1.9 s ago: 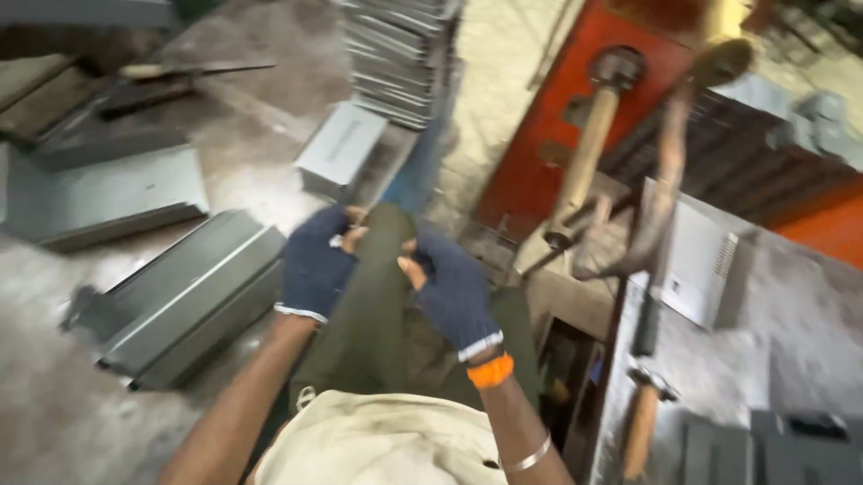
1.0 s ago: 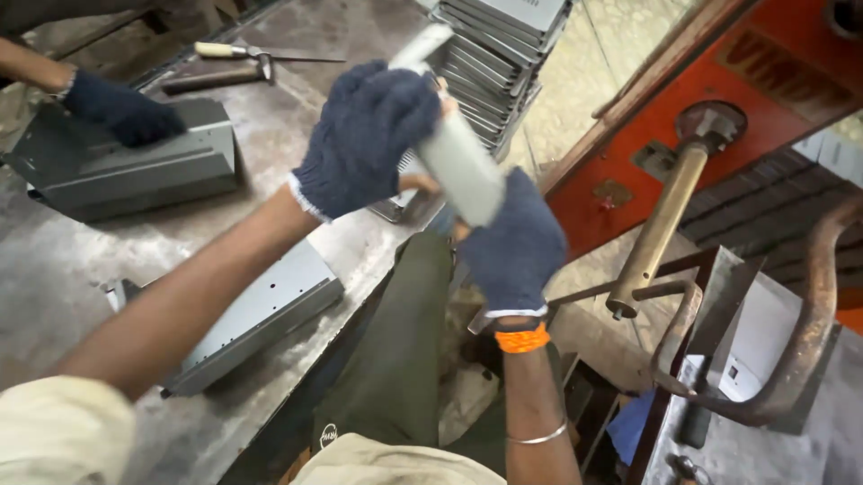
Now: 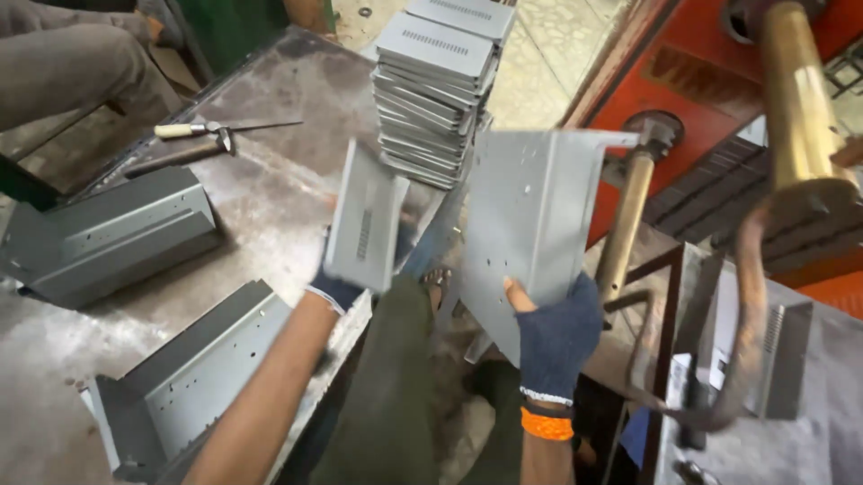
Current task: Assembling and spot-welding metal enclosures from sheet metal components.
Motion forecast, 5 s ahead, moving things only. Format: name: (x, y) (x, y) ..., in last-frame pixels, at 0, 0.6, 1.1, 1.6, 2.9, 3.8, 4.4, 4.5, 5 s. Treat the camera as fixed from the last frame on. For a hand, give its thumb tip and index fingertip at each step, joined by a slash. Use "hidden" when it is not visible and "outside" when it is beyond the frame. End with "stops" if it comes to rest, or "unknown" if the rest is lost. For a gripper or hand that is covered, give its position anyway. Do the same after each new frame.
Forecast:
grey perforated sheet-metal enclosure body: (529, 236) outside (807, 477) (760, 479) (837, 444) (810, 420) (750, 431) (747, 427) (796, 416)
small grey vented end panel: (364, 218) (499, 404) (525, 368) (562, 409) (658, 384) (653, 372) outside outside outside
left hand: (284, 183)/(346, 176) (429, 281)/(500, 300) (490, 304)/(564, 353) (536, 363)/(549, 411) (646, 477)/(624, 329) (642, 461)/(626, 326) (606, 406)/(631, 359) (622, 413)/(647, 373) (657, 414)/(681, 401)
right hand: (498, 279)/(562, 272) outside outside/(754, 480) outside/(666, 481) (739, 464)/(716, 425) (708, 456)/(694, 419) outside/(741, 454) outside/(753, 459) (795, 475)/(790, 449)

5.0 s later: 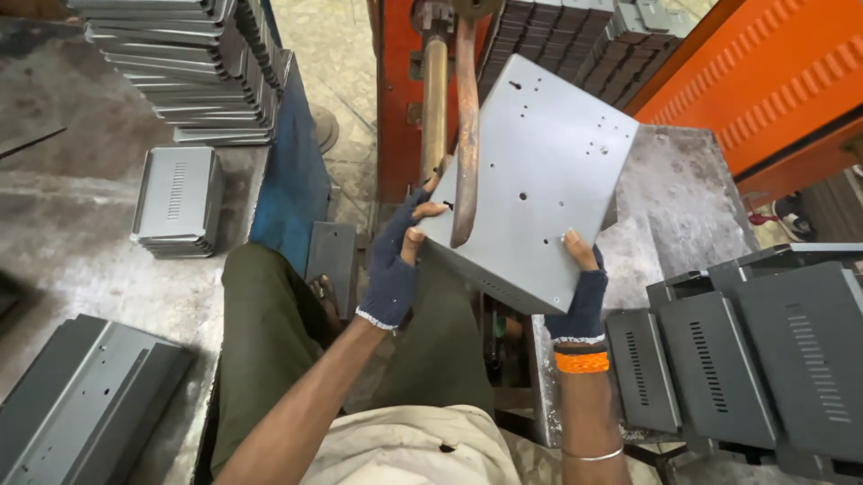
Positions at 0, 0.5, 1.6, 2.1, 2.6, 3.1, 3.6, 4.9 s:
grey perforated sheet-metal enclosure body: (529, 182) (539, 185) (520, 162) (491, 162) (462, 152) (429, 147) (516, 198) (557, 225)
small grey vented end panel: (492, 283) (496, 292) (516, 269) (467, 268) (440, 260) (394, 249) (470, 277) (443, 238)
left hand: (421, 220)/(448, 207) (426, 225)/(451, 213) (476, 265)/(424, 205) (436, 253)/(403, 195) (401, 249)/(372, 193) (353, 231)/(329, 184) (467, 269)/(393, 206) (457, 242)/(448, 185)
right hand: (576, 240)/(574, 226) (574, 256)/(569, 242) (585, 202)/(576, 197) (547, 210)/(529, 210) (521, 201)/(516, 191) (486, 199)/(478, 190) (551, 250)/(555, 233) (522, 206)/(524, 206)

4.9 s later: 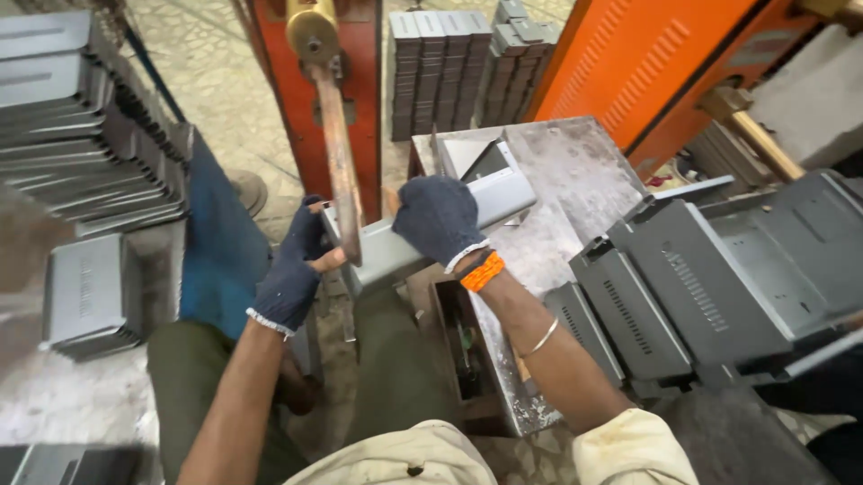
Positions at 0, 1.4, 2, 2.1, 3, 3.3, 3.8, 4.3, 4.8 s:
grey perforated sheet-metal enclosure body: (438, 216) (443, 222) (433, 202) (433, 197) (422, 246) (414, 373) (431, 341) (396, 340) (359, 338)
small grey vented end panel: (337, 253) (340, 270) (333, 249) (333, 248) (318, 288) (405, 329) (434, 281) (430, 271) (419, 276)
wooden-handled ball-peen hammer: (501, 326) (501, 326) (501, 326) (501, 326) (501, 326) (492, 347) (472, 394) (442, 467) (458, 364)
left hand: (349, 253)/(330, 204) (352, 275)/(327, 224) (343, 244)/(319, 204) (346, 243)/(320, 204) (222, 247)/(294, 220) (276, 334)/(314, 324) (344, 288)/(347, 322) (341, 303)/(348, 327) (323, 302)/(343, 342)
right hand: (402, 206)/(406, 206) (387, 217)/(403, 219) (383, 198)/(396, 198) (383, 194)/(395, 194) (366, 224)/(402, 250) (457, 292)/(462, 322) (512, 315)/(514, 312) (411, 441)/(429, 424) (443, 359)/(453, 336)

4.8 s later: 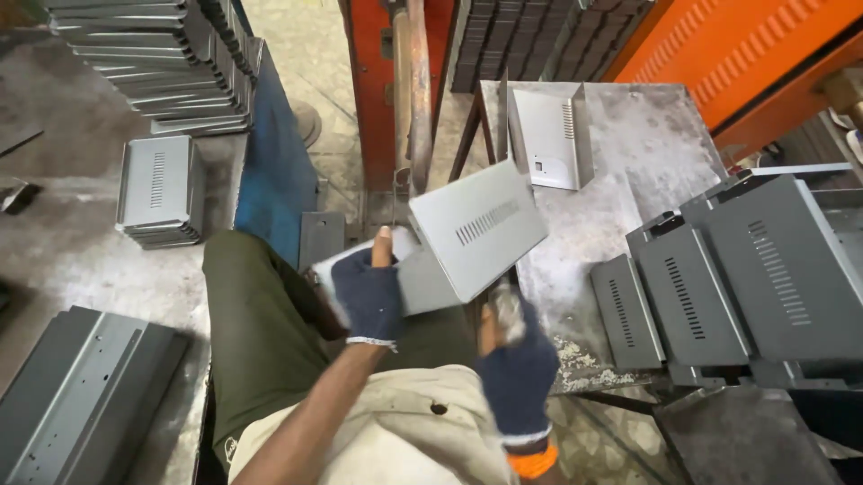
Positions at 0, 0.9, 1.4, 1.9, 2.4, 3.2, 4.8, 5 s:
grey perforated sheet-metal enclosure body: (411, 276) (303, 147) (313, 145) (314, 146) (325, 143) (346, 147) outside hidden
small grey vented end panel: (481, 226) (425, 203) (433, 192) (431, 194) (430, 190) (430, 194) hidden hidden
wooden-handled ball-peen hammer: (507, 321) (540, 263) stops
left hand: (383, 235)/(395, 277) (376, 134)/(358, 146) (372, 130)/(358, 134) (372, 138)/(362, 136) (379, 116)/(367, 127) (387, 124)/(376, 129) (544, 321)/(529, 314) (390, 260)/(373, 261)
right hand: (491, 313)/(505, 292) (415, 202)/(433, 143) (415, 199)/(435, 148) (414, 198)/(434, 152) (444, 166)/(444, 143) (443, 169)/(447, 152) (689, 276)/(673, 258) (415, 289)/(413, 253)

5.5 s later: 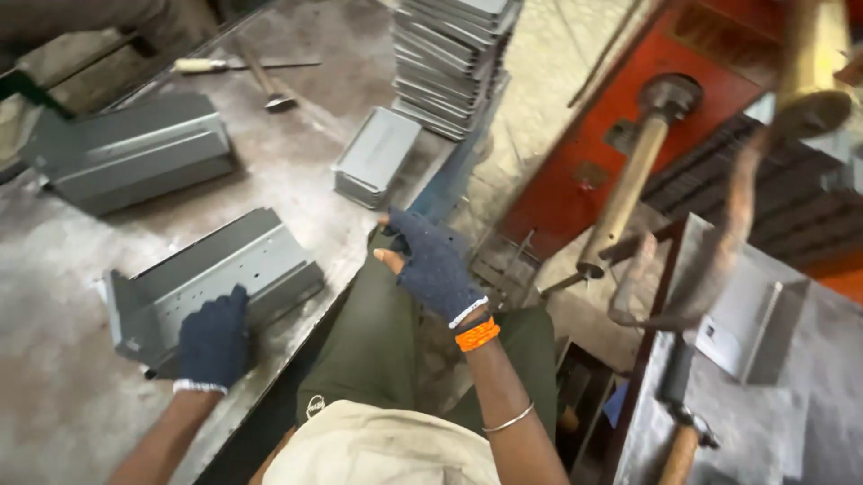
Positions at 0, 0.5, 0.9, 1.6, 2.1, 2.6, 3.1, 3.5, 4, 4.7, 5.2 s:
grey perforated sheet-metal enclosure body: (213, 290) (337, 143) (526, 170) (647, 138) outside (776, 372) (753, 365) (739, 361) (805, 357) (810, 304) (800, 294)
small grey vented end panel: (378, 148) (378, 148) (382, 145) (380, 75) (445, 300) (495, 285) (542, 304) (543, 294) (571, 279) (602, 242) (599, 244)
left hand: (241, 330)/(236, 286) (314, 167)/(304, 115) (343, 174)/(353, 162) (313, 56)/(318, 37) (423, 195)/(445, 207) (504, 282)/(543, 309) (546, 293)/(557, 314) (572, 278)/(572, 314) (593, 397)/(572, 274) (639, 352)/(609, 235) (633, 343)/(610, 233)
right hand: (377, 259)/(383, 222) (380, 225)/(399, 159) (510, 248)/(566, 229) (543, 216)/(616, 208) (831, 407)/(862, 395) (743, 415)/(718, 387) (649, 397)/(641, 372) (643, 391)/(640, 369) (678, 367)/(683, 353) (703, 325)/(702, 322) (698, 322)/(698, 319)

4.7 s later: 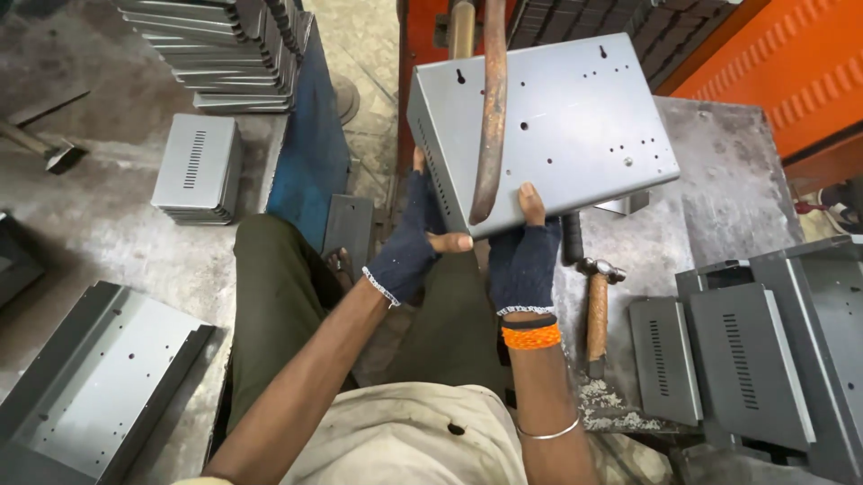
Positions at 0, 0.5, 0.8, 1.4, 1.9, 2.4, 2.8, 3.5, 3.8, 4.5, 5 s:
grey perforated sheet-metal enclosure body: (546, 132) (544, 130) (543, 123) (545, 131) (549, 130) (551, 130) (555, 145) (530, 189) (535, 169) (557, 143) (549, 145)
small grey vented end panel: (431, 151) (431, 152) (430, 148) (430, 151) (432, 150) (432, 152) (436, 166) (470, 282) (494, 272) (505, 261) (513, 259)
left hand: (480, 242)/(416, 143) (476, 236)/(420, 141) (477, 234)/(415, 137) (475, 234)/(420, 143) (472, 231)/(418, 141) (470, 235)/(414, 142) (481, 257)/(418, 155) (402, 213)/(402, 167) (420, 209)/(441, 177) (437, 202)/(454, 193) (443, 214)/(457, 194)
right hand: (528, 188)/(534, 184) (525, 187)/(531, 182) (525, 183)/(529, 177) (525, 187)/(527, 183) (520, 186)/(524, 184) (519, 191)/(531, 185) (533, 211)/(545, 203) (574, 244)/(570, 235) (591, 216)/(576, 220) (603, 203)/(599, 192) (610, 210)/(600, 190)

